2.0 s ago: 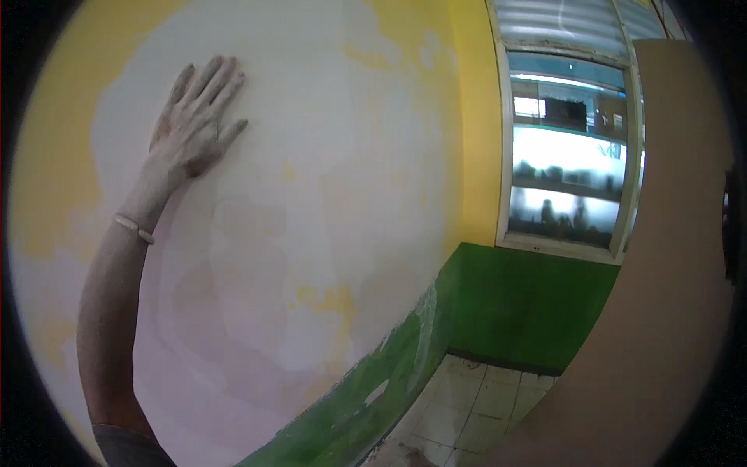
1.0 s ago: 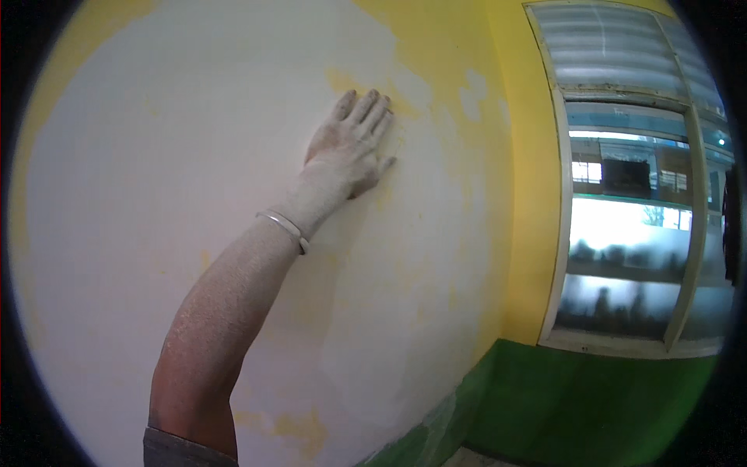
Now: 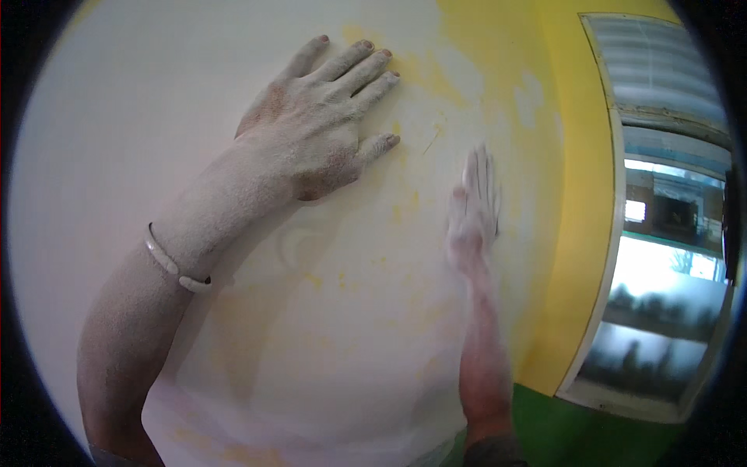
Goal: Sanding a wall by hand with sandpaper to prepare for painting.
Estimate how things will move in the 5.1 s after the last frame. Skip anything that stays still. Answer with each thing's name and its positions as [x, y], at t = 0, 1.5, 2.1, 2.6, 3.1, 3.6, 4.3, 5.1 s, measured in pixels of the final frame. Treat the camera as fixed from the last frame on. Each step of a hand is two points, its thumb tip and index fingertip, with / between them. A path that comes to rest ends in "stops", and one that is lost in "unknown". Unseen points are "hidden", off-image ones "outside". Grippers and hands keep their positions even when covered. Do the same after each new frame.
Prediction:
small piece of sandpaper: [483, 198] [459, 130] [475, 201] [379, 297] [313, 231] [459, 183] [534, 231] [498, 132]
left hand: [373, 136]/[376, 76] [277, 390]/[242, 359] [272, 413]/[246, 382] [269, 413]/[236, 380] [302, 406]/[269, 371] [194, 407]/[147, 367] [310, 362]/[278, 293] [374, 353]/[363, 293]
right hand: [439, 188]/[457, 152] [402, 135]/[417, 87] [448, 205]/[466, 161] [349, 319]/[344, 261] [277, 262]/[274, 192] [408, 182]/[438, 139] [517, 221]/[534, 202] [477, 118]/[495, 98]

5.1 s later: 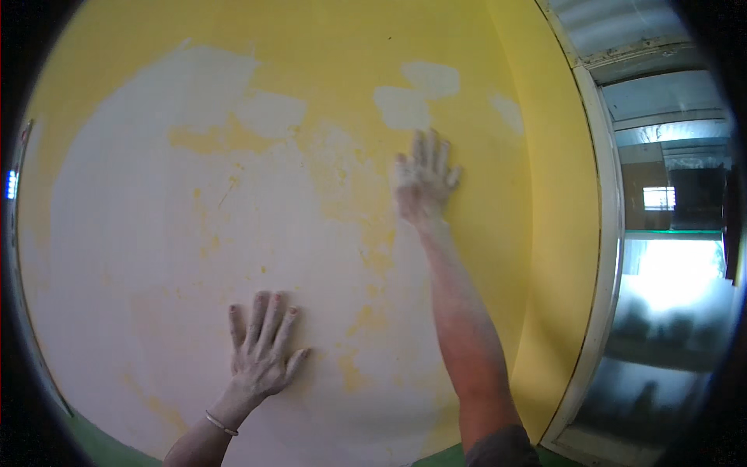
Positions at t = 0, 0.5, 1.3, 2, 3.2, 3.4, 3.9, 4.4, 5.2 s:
small piece of sandpaper: [426, 170] [481, 187] [346, 46] [356, 68] [370, 214] [447, 147] [446, 183] hidden hidden
left hand: [308, 352]/[295, 310] [341, 340]/[325, 301] [352, 359]/[340, 321] [320, 199]/[305, 153] [349, 325]/[340, 285] [346, 327]/[338, 286] [330, 328]/[317, 288] [316, 328]/[299, 291] [358, 343]/[343, 307]
right hand: [399, 165]/[421, 139] [454, 188]/[466, 158] [331, 46]/[333, 42] [342, 69]/[340, 53] [354, 229]/[347, 190] [417, 154]/[430, 124] [410, 196]/[417, 163] [394, 318]/[389, 283] [415, 397]/[409, 373]

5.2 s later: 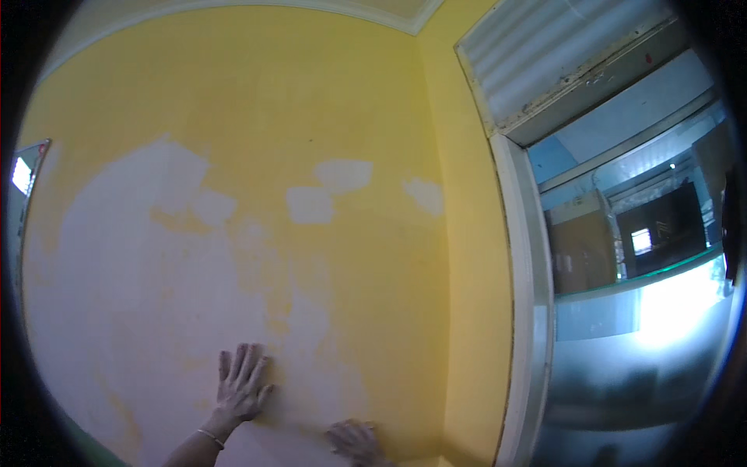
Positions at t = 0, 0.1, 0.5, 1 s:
right hand: [335, 453]/[329, 430] [358, 422]/[361, 399] [332, 348]/[349, 323] [347, 444]/[348, 424]

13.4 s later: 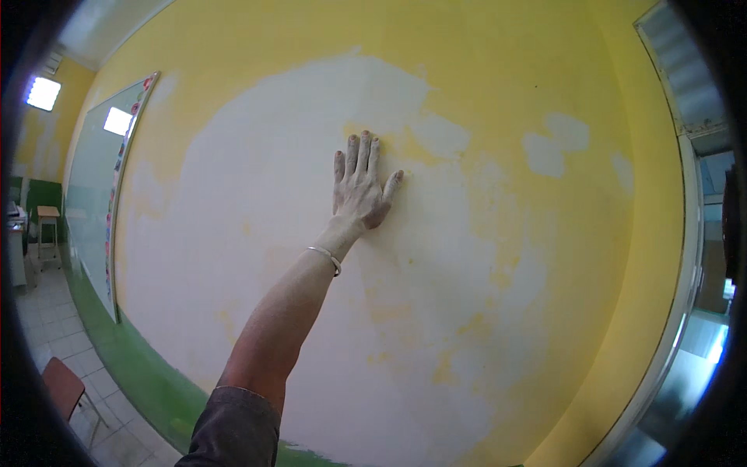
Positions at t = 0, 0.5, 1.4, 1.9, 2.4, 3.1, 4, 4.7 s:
small piece of sandpaper: hidden hidden [534, 373] [506, 257] [559, 226] [474, 253] [487, 282] [407, 338]
left hand: [395, 174]/[370, 139] [416, 167]/[394, 128] [416, 272]/[406, 226] [444, 341]/[437, 301] [428, 381]/[420, 352] [343, 374]/[333, 345] [346, 385]/[339, 357] [340, 386]/[330, 355]

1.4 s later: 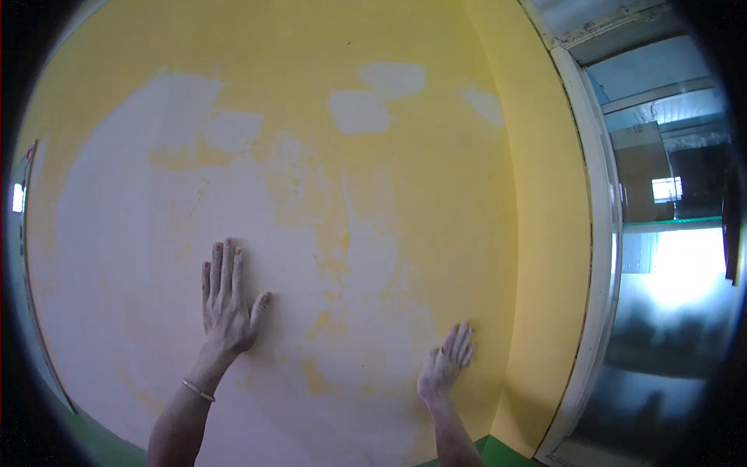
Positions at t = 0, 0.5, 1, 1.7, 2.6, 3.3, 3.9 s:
small piece of sandpaper: [451, 353] [357, 248] [416, 194] [317, 256] [342, 283] [290, 362] [316, 360]
left hand: [264, 295]/[235, 250] [328, 355]/[300, 316] [337, 395]/[313, 370] [258, 411]/[234, 386] [267, 421]/[248, 395] [263, 423]/[239, 396] [268, 429]/[243, 400]
right hand: [433, 352]/[456, 327] [327, 265]/[340, 221] [386, 198]/[400, 164] [283, 275]/[288, 236] [314, 286]/[329, 250] [279, 367]/[272, 334] [295, 363]/[308, 329]

